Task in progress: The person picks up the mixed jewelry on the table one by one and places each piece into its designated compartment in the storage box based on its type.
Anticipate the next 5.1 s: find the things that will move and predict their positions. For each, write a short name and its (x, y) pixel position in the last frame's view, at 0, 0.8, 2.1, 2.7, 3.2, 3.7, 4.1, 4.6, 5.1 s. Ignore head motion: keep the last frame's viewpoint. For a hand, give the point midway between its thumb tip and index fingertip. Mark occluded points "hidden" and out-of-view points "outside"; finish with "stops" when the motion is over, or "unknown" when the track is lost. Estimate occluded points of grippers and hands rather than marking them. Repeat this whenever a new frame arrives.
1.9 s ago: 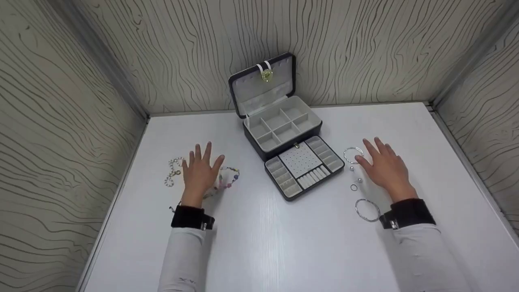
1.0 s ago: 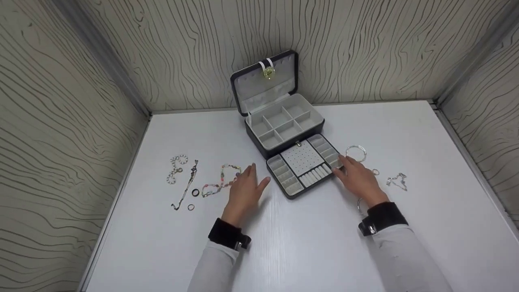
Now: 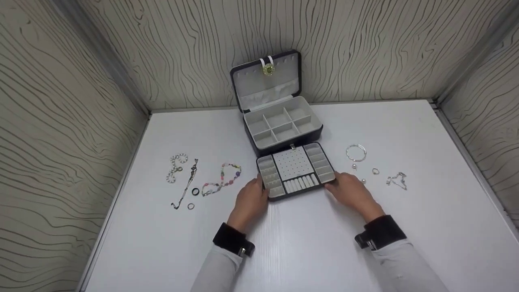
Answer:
jewelry tray with compartments: (296, 171) (291, 175) (287, 182) stops
pearl stud earring: (363, 181) (363, 181) (363, 181) (363, 181) hidden hidden hidden (329, 174) (310, 177)
left hand: (270, 188) (264, 189) (258, 185) stops
right hand: (333, 187) (330, 185) (327, 194) (337, 193) (355, 186) (352, 189) (350, 185) (334, 181) (316, 184)

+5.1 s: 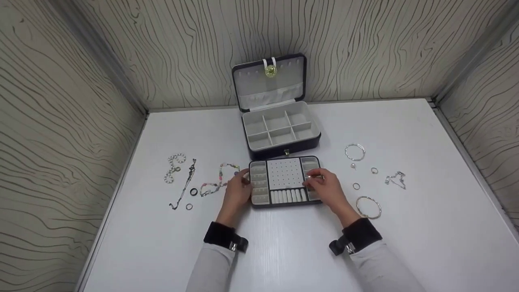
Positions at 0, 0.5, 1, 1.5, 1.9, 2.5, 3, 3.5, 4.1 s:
pearl stud earring: (309, 177) (300, 179) (296, 180) stops
right hand: (315, 183) (304, 186) (302, 188) (300, 190) (303, 187) (336, 184) (362, 173) (357, 175) (358, 182)

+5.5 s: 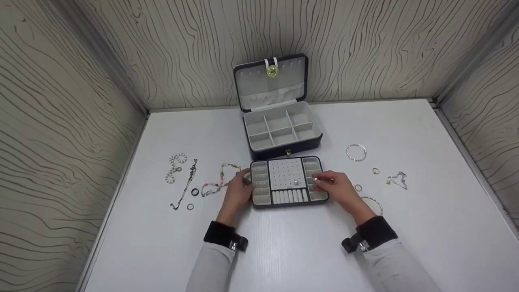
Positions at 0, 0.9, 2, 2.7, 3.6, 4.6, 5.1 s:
pearl stud earring: (315, 179) (304, 180) stops
small gold ring: (375, 171) (375, 171) (375, 171) (375, 171) (375, 171) (371, 173) (355, 178)
right hand: (321, 186) (309, 187) (307, 188) (317, 185) (376, 178) (377, 179) (361, 179)

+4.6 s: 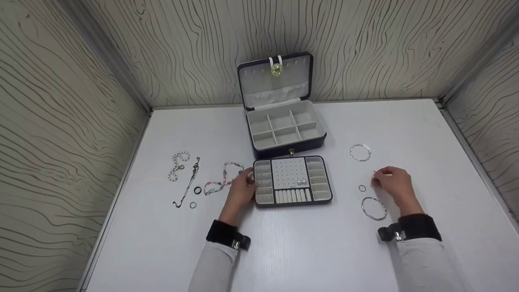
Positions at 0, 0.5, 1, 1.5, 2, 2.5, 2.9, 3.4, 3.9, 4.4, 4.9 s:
small gold ring: (375, 174) (359, 178) (333, 184) (315, 189) (303, 195) stops
right hand: (381, 180) (365, 179) (339, 186) (319, 195) (310, 199) (309, 199) (309, 199) (307, 201) (308, 199) (314, 195) (360, 189)

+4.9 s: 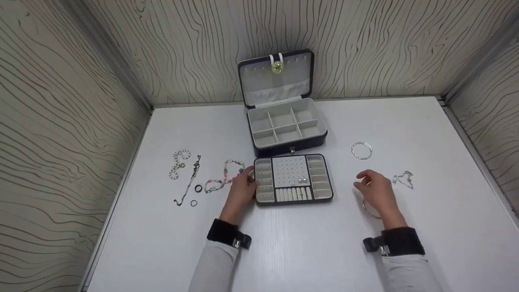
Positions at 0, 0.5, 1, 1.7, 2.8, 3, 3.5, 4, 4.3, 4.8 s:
thin silver ring: (363, 186) (362, 186) (359, 183) (354, 179) (309, 185) (304, 190) (298, 193) stops
right hand: (361, 187) (367, 196) (368, 196) (360, 186) (316, 191) (310, 196) (305, 201) stops

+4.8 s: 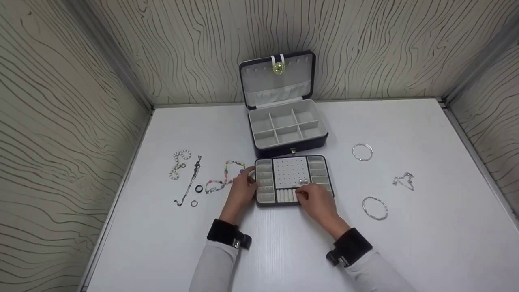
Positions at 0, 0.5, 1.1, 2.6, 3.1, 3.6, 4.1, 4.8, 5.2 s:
black ring: (199, 189) (199, 189) (199, 189) (199, 189) (199, 189) (199, 190) (201, 193) (207, 189) (243, 187)
left hand: (262, 181) (263, 181) (262, 182) (258, 185) (215, 186) (207, 200) (206, 201) (217, 197) (253, 195)
right hand: (303, 201) (304, 203) (317, 192) (335, 182) stops

